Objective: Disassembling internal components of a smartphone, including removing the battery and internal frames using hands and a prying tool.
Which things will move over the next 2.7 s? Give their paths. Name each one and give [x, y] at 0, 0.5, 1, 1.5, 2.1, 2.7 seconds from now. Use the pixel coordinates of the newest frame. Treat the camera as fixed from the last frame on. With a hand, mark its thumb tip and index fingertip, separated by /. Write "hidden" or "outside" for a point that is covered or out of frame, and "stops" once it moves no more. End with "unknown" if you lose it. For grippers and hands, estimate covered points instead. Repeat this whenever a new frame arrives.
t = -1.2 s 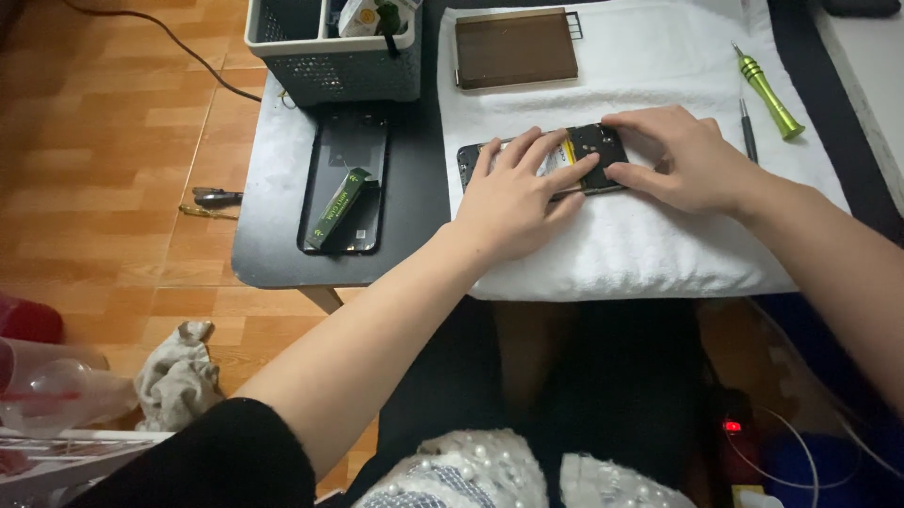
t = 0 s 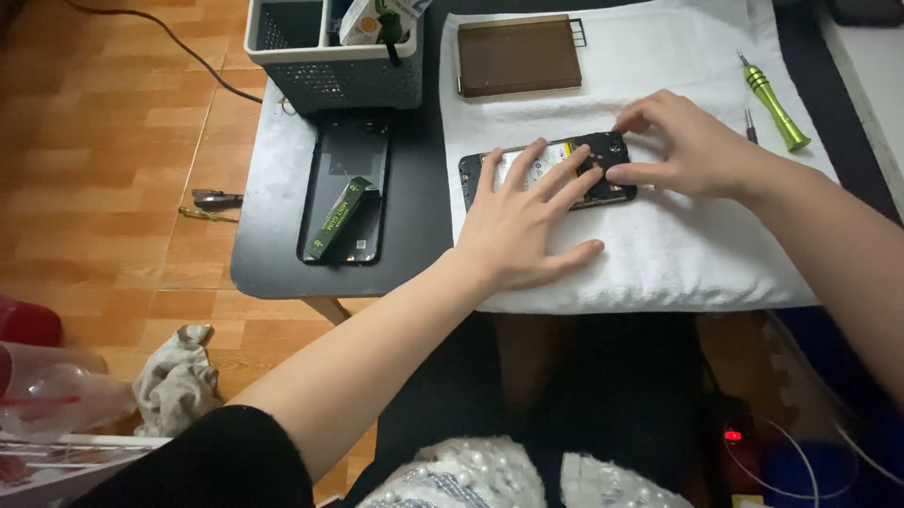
left hand: [601, 247]/[599, 170] [594, 245]/[598, 172] [590, 184]/[585, 176] [593, 186]/[596, 159] [598, 185]/[592, 147] [607, 189]/[592, 149]
right hand: [612, 175]/[615, 135] [610, 175]/[613, 134] [623, 184]/[616, 156] [633, 185]/[616, 157] [626, 191]/[614, 137] [626, 194]/[616, 142]

